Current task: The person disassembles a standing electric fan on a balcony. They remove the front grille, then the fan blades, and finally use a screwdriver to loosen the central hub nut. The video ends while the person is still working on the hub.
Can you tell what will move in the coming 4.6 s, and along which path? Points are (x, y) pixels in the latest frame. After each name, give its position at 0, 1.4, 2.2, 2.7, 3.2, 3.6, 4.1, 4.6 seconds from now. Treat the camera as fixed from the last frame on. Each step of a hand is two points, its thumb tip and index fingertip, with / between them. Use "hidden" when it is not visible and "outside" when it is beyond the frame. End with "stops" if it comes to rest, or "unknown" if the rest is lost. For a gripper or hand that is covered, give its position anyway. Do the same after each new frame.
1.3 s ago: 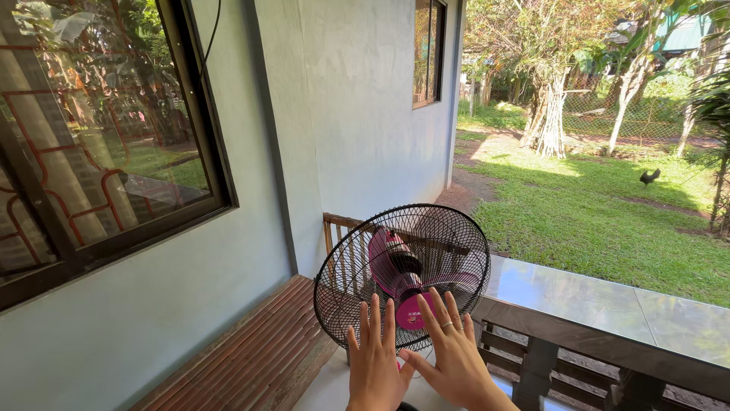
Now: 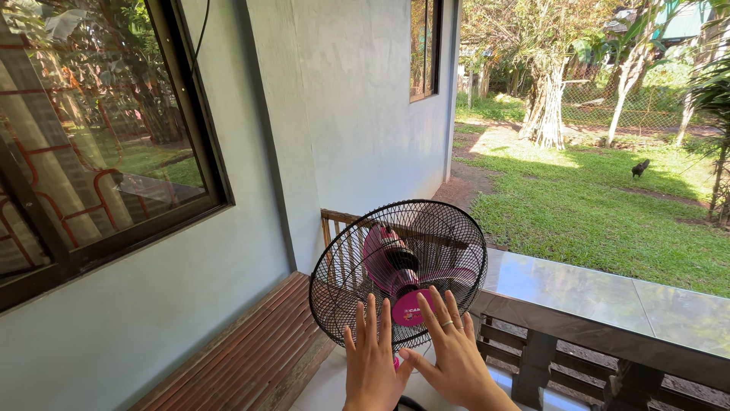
black wire front grille with pink badge: (405, 285) (405, 285) (405, 285) (404, 278) (402, 263) (396, 260) (394, 267) (400, 276)
black and pink standing fan: (397, 266) (397, 266) (397, 266) (395, 261) (395, 244) (395, 243) (393, 247) (399, 257)
left hand: (415, 355)/(381, 302) (421, 336)/(384, 288) (369, 290)/(330, 267) (360, 272)/(321, 257) (350, 251)/(317, 235) (340, 243)/(315, 226) (337, 253)/(307, 240) (324, 266)/(311, 265)
right hand: (404, 352)/(421, 293) (407, 347)/(421, 286) (388, 307)/(406, 255) (404, 254)/(425, 203) (403, 234)/(424, 188) (401, 226)/(419, 186) (402, 225)/(426, 189) (422, 233)/(442, 200)

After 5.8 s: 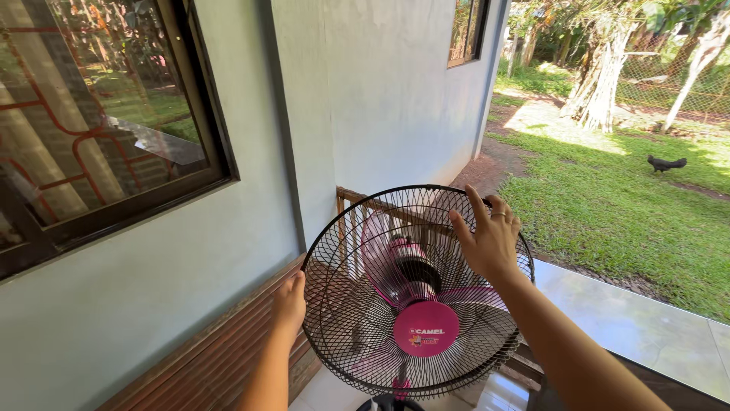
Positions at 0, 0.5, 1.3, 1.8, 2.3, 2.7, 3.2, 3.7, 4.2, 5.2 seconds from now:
black and pink standing fan: (414, 279) (411, 279) (411, 278) (409, 277) (406, 279) (406, 278) (408, 275) (412, 275) (430, 267) (426, 275)
left hand: (300, 270)/(305, 296) (304, 270)/(306, 269) (306, 272)/(306, 272) (298, 267)/(307, 276) (303, 257)/(312, 265) (309, 255)/(302, 285) (309, 261)/(299, 284) (316, 269)/(301, 258) (497, 309)/(491, 264) (545, 307)/(529, 241)
right hand: (452, 215)/(469, 185) (407, 251)/(435, 201) (409, 250)/(436, 201) (402, 248)/(433, 198) (324, 268)/(335, 219) (322, 271)/(334, 222) (321, 274)/(333, 223) (350, 280)/(353, 235) (498, 271)/(507, 243) (516, 260)/(527, 270)

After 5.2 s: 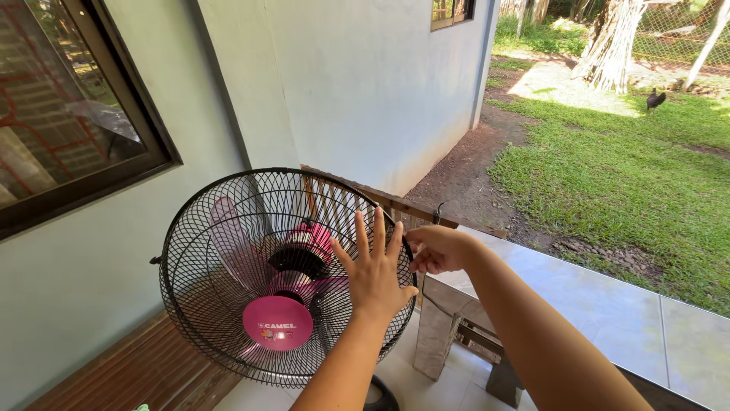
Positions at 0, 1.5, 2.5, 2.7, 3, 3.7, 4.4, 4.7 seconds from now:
black wire front grille with pink badge: (285, 288) (290, 280) (301, 272) (301, 272) (303, 274) (309, 278) (357, 266) (362, 266)
black and pink standing fan: (301, 261) (303, 260) (303, 260) (303, 260) (303, 260) (305, 260) (327, 258) (323, 260)
left hand: (414, 294)/(398, 222) (372, 363)/(361, 320) (356, 371)/(363, 341) (358, 373)/(364, 343) (354, 374)/(366, 344) (356, 386)/(353, 357) (251, 380)/(261, 378) (256, 362)/(270, 367)
right hand: (407, 240)/(416, 251) (421, 319)/(411, 337) (392, 353)/(384, 353) (389, 353)/(383, 353) (385, 360)/(381, 355) (393, 368)/(381, 377) outside/(302, 399) (316, 392)/(297, 390)

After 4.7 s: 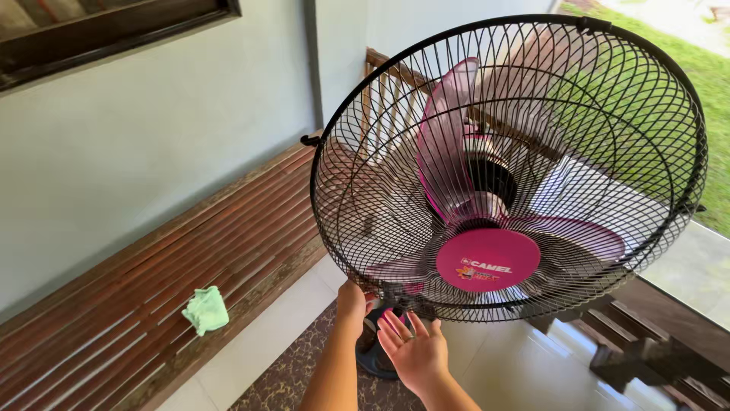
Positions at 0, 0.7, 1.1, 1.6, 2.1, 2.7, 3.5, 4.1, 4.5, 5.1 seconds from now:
black wire front grille with pink badge: (502, 194) (511, 198) (486, 206) (458, 208) (454, 209) (453, 209) (498, 209) (629, 250) (680, 266) outside
black and pink standing fan: (481, 180) (485, 187) (476, 184) (459, 175) (454, 177) (446, 165) stops
left hand: (355, 275)/(368, 281) (357, 275)/(361, 290) (334, 262)/(345, 268) (303, 220)/(311, 215) (311, 214)/(308, 213) (306, 214)/(308, 227) (332, 211)/(332, 220) (450, 213)/(441, 224) (506, 221)/(490, 230) (582, 219)/(561, 222)
right hand: (439, 321)/(409, 312) (450, 319)/(412, 301) (464, 325)/(449, 321) (607, 266)/(612, 263) (618, 235)/(617, 233) (612, 230)/(614, 238) (714, 223)/(709, 224) outside outside outside

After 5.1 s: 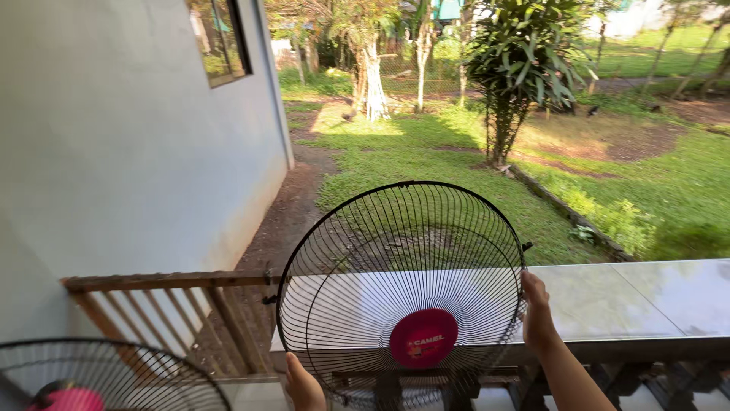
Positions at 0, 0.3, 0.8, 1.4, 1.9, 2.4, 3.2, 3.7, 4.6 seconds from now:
black wire front grille with pink badge: (408, 306) (435, 314) (469, 299) (474, 311) (467, 306) (472, 305) (492, 305) stops
left hand: (288, 352)/(290, 357) (327, 314)/(327, 308) (379, 278)/(368, 276) (405, 290)/(396, 276) (405, 282)/(399, 264) (411, 279)/(404, 263) (421, 293)/(406, 264) (422, 318)/(410, 268) outside/(124, 403)
right hand: (526, 277)/(524, 274) (574, 263)/(541, 262) (588, 264)/(563, 262) (566, 290)/(566, 292) (557, 307)/(557, 305) (558, 298)/(573, 301) (504, 305)/(527, 278) (457, 314)/(473, 269) outside/(205, 332)

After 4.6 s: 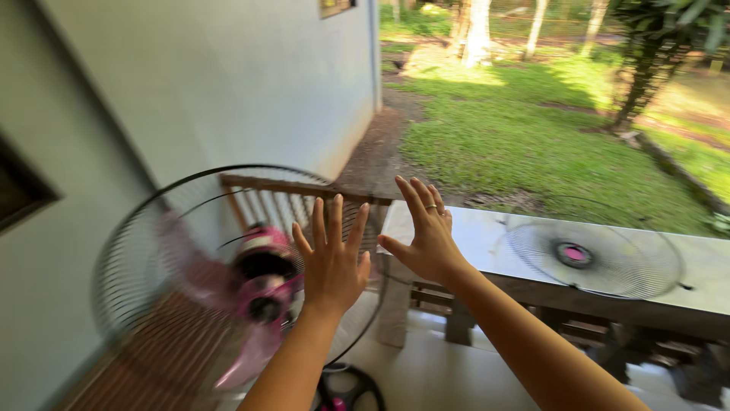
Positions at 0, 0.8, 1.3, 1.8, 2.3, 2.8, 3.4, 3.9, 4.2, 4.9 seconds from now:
left hand: (366, 252)/(365, 204) (231, 328)/(194, 306) (260, 329)/(240, 305) (264, 324)/(242, 298) (259, 327)/(233, 274) (236, 328)/(210, 303) (252, 324)/(236, 303) (250, 324)/(242, 307) (238, 315)/(236, 297) (243, 307)/(241, 297)
right hand: (381, 241)/(400, 180) (275, 306)/(277, 273) (242, 329)/(271, 310) (255, 331)/(268, 304) (265, 335)/(276, 312) (255, 334)/(270, 316) (259, 330)/(271, 316) (255, 337)/(268, 320) (245, 338)/(269, 328) (241, 316)/(274, 318)

